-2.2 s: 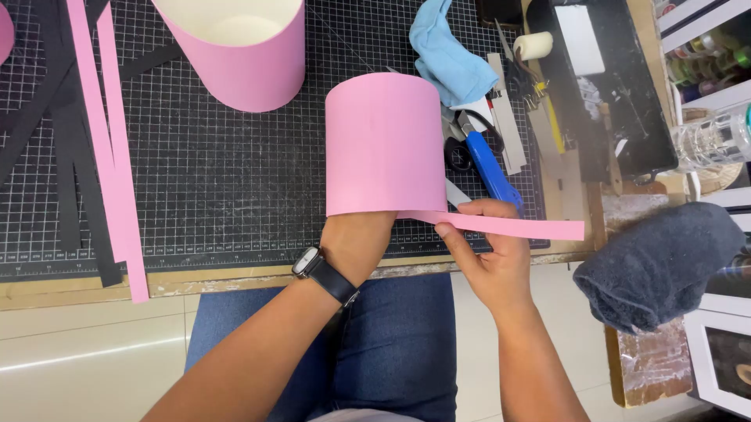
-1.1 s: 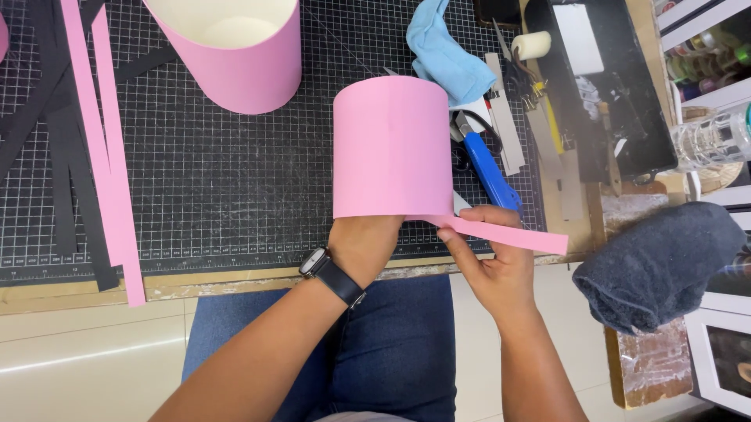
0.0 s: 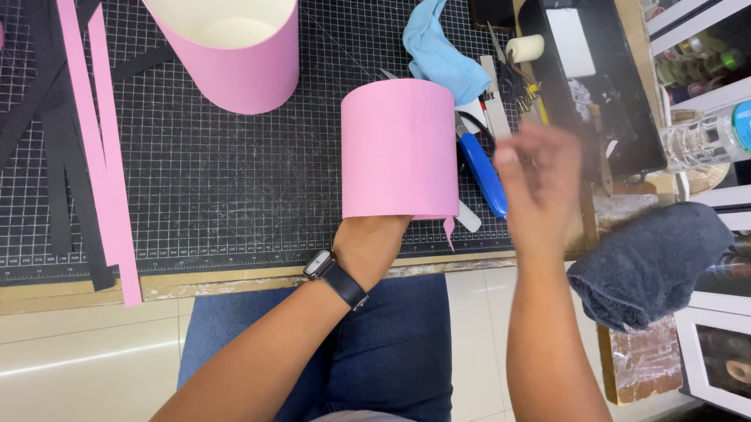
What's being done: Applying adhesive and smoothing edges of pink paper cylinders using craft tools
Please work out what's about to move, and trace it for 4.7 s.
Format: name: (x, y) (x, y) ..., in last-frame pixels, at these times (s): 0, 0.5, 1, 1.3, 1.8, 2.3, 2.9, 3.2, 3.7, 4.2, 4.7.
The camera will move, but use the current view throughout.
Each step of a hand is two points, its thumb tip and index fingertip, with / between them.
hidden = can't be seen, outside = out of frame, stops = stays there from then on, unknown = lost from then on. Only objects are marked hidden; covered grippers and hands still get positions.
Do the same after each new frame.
pink paper cylinder: (399, 149) (312, 137) stops
pink paper strip: (448, 225) (364, 219) (375, 221) (374, 221) (373, 221) (371, 220) (371, 218) (378, 219) (370, 214) stops
left hand: (395, 211)/(419, 183) (313, 207)/(342, 176) (307, 219)/(331, 195) (304, 219)/(332, 189) (309, 220)/(332, 200) (327, 217)/(333, 210) (330, 220)/(337, 212) (337, 216)/(341, 211) (330, 215)/(339, 208) (322, 204)/(334, 195) (327, 213)/(340, 210)
right hand: (509, 149)/(531, 124) (337, 106)/(348, 67) (337, 106)/(348, 68) (335, 106)/(347, 68) (337, 107)/(348, 70) (344, 108)/(353, 72) (346, 109)/(356, 73) stops

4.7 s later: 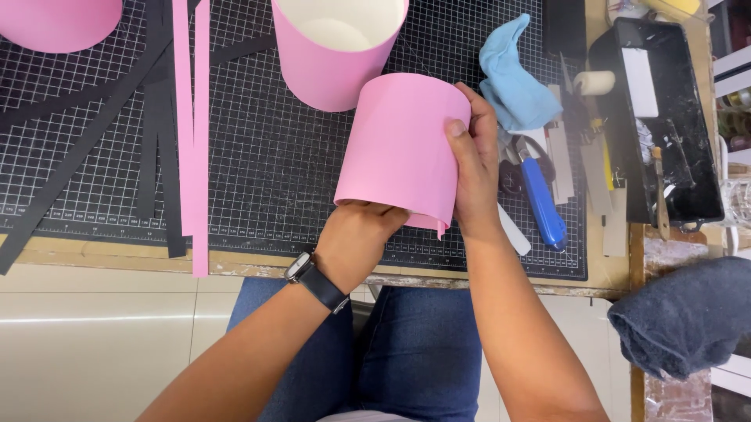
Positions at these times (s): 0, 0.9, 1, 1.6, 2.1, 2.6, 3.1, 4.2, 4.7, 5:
pink paper cylinder: (401, 147) (411, 149) (413, 150) (417, 149) (425, 152) (417, 152) (409, 145) (414, 149) stops
pink paper strip: (437, 225) (450, 228) (451, 228) (458, 228) (466, 231) (477, 224) (453, 227) stops
left hand: (394, 216)/(407, 215) (413, 220)/(424, 217) (411, 219)/(418, 213) (426, 225)/(428, 220) (432, 234)/(434, 228) (421, 221)/(434, 205) (419, 229)/(420, 223) (419, 225)/(429, 211) (429, 225)/(433, 225) (442, 227)/(441, 224)
right hand: (452, 126)/(459, 88) (469, 129)/(470, 93) (473, 131)/(470, 95) (480, 138)/(473, 104) (488, 145)/(474, 115) (485, 126)/(482, 86) (449, 119)/(458, 75) (457, 124)/(464, 83) (463, 127)/(472, 86) (462, 128)/(470, 84)

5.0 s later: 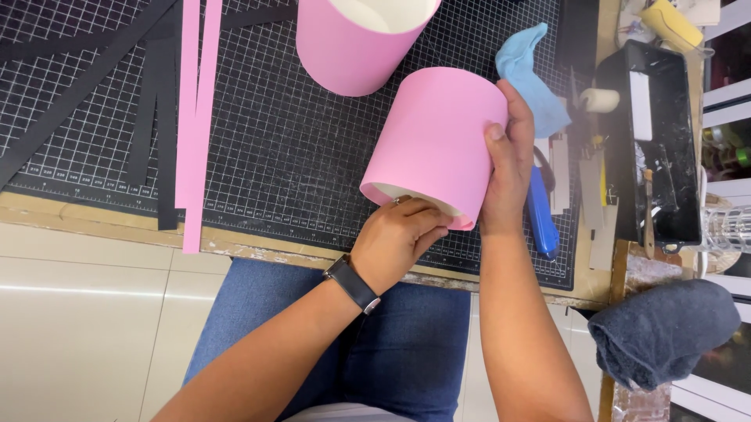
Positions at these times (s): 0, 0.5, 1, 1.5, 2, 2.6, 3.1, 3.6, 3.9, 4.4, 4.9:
pink paper cylinder: (434, 145) (439, 148) (450, 153) (453, 154) (459, 159) (456, 141) (469, 157) (420, 149) (424, 146) (430, 145) (423, 162)
pink paper strip: (461, 223) (466, 225) (476, 229) (480, 230) (482, 234) hidden hidden hidden hidden hidden hidden
white bone folder: (520, 241) (520, 241) (520, 241) (520, 241) (520, 241) (520, 241) (509, 204) (433, 251) (431, 245) (462, 228) (425, 248)
left hand: (450, 227)/(449, 224) (462, 232)/(462, 227) (469, 233)/(467, 228) (472, 233)/(470, 233) (469, 231)/(466, 235) (453, 206)/(451, 140) (454, 238)/(519, 124) (471, 212)/(474, 107) (499, 202)/(476, 108) (519, 194)/(470, 100) (463, 231)/(460, 108)
right hand: (490, 129)/(500, 85) (495, 134)/(506, 89) (520, 151)/(523, 109) (521, 153)/(520, 110) (524, 160)/(520, 118) (516, 160)/(526, 133) (520, 226)/(513, 212) (436, 286)/(440, 251) (429, 273)/(434, 239) (456, 256)/(464, 224) (421, 278)/(428, 239)

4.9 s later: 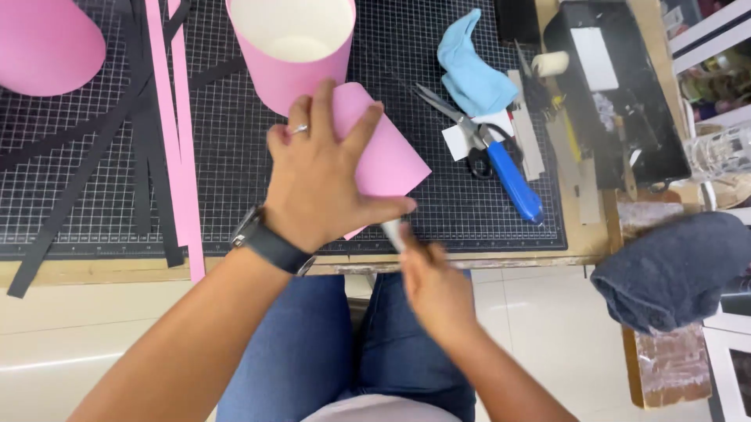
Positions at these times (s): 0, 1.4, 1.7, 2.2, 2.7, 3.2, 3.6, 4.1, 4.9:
pink paper cylinder: (358, 158) (358, 148) (363, 147) (355, 152) (328, 165) (321, 173) (323, 172) (333, 164) (340, 165)
white bone folder: (397, 236) (388, 241) (412, 218) (384, 234) (347, 258) (353, 255) (354, 256) (378, 237) (372, 245)
left hand: (410, 210)/(375, 105) (384, 217)/(363, 114) (392, 218)/(366, 115) (371, 234)/(331, 129) (330, 245)/(254, 148) (321, 254)/(235, 161) (324, 254)/(238, 164) (337, 247)/(246, 156) (367, 235)/(317, 100)
right hand: (405, 264)/(404, 227) (398, 273)/(394, 237) (420, 249)/(419, 215) (399, 268)/(395, 230) (358, 300)/(355, 258) (369, 289)/(363, 250) (369, 290)/(359, 253) (390, 266)/(387, 229) (379, 275)/(378, 235)

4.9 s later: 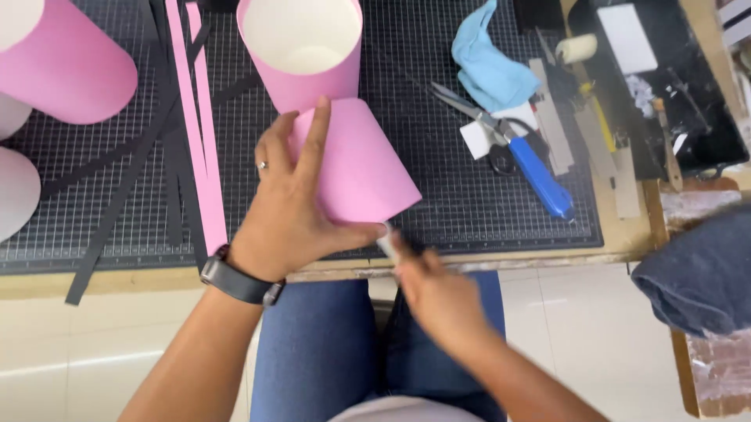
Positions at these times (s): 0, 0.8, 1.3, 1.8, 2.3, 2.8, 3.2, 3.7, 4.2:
pink paper cylinder: (350, 168) (380, 136) (368, 146) (377, 144) (358, 155) (333, 169) stops
white bone folder: (390, 245) (413, 213) (420, 217) (429, 212) (401, 233) (385, 249) (394, 234) (382, 240) (379, 240)
left hand: (381, 236)/(322, 105) (387, 215)/(307, 114) (374, 227)/(290, 132) (392, 229)/(304, 99) (366, 234)/(286, 124) (349, 253)/(247, 165) (357, 253)/(248, 124) (348, 243)/(249, 142) (351, 244)/(267, 148)
right hand: (398, 274)/(397, 234) (410, 260)/(406, 221) (422, 265)/(416, 259) (425, 258)/(421, 221) (396, 276)/(389, 236) (384, 290)/(375, 251) (393, 275)/(388, 238) (383, 289)/(377, 247) (384, 283)/(374, 246)

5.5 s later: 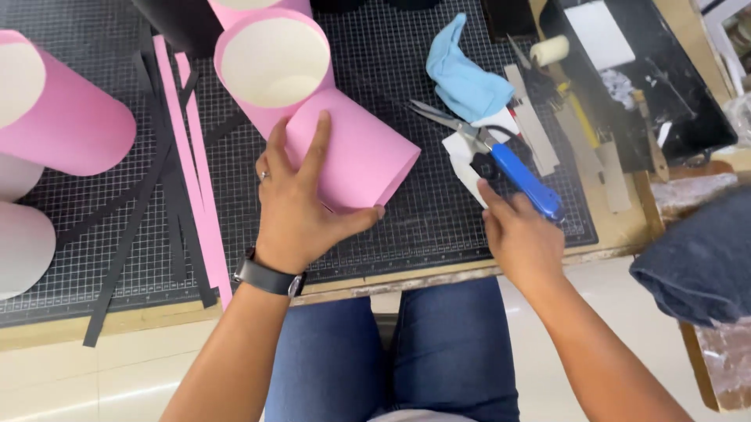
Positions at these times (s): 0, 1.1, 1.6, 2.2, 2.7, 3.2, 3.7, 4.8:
pink paper cylinder: (349, 155) (346, 166) (356, 157) (352, 163) (391, 199) (372, 189) (379, 188) (363, 160)
white bone folder: (472, 181) (487, 213) stops
light blue cloth: (465, 77) (425, 204) (454, 160) (479, 79) (481, 91) stops
blue utility knife: (521, 177) (521, 177) (521, 177) (521, 177) (521, 177) (521, 177) (521, 177) (454, 238)
left hand: (379, 217)/(324, 116) (394, 203)/(357, 107) (424, 179)/(375, 99) (391, 189)/(336, 101) (356, 258)/(345, 148) (366, 271)/(319, 169) (392, 267)/(328, 180) (365, 241)/(312, 145)
right hand: (489, 215)/(482, 183) (378, 225)/(372, 219) (403, 184)/(409, 178) (467, 121)/(461, 89) (413, 238)/(416, 138) (426, 251)/(425, 236) (408, 249)/(422, 224) (462, 253)/(456, 229)

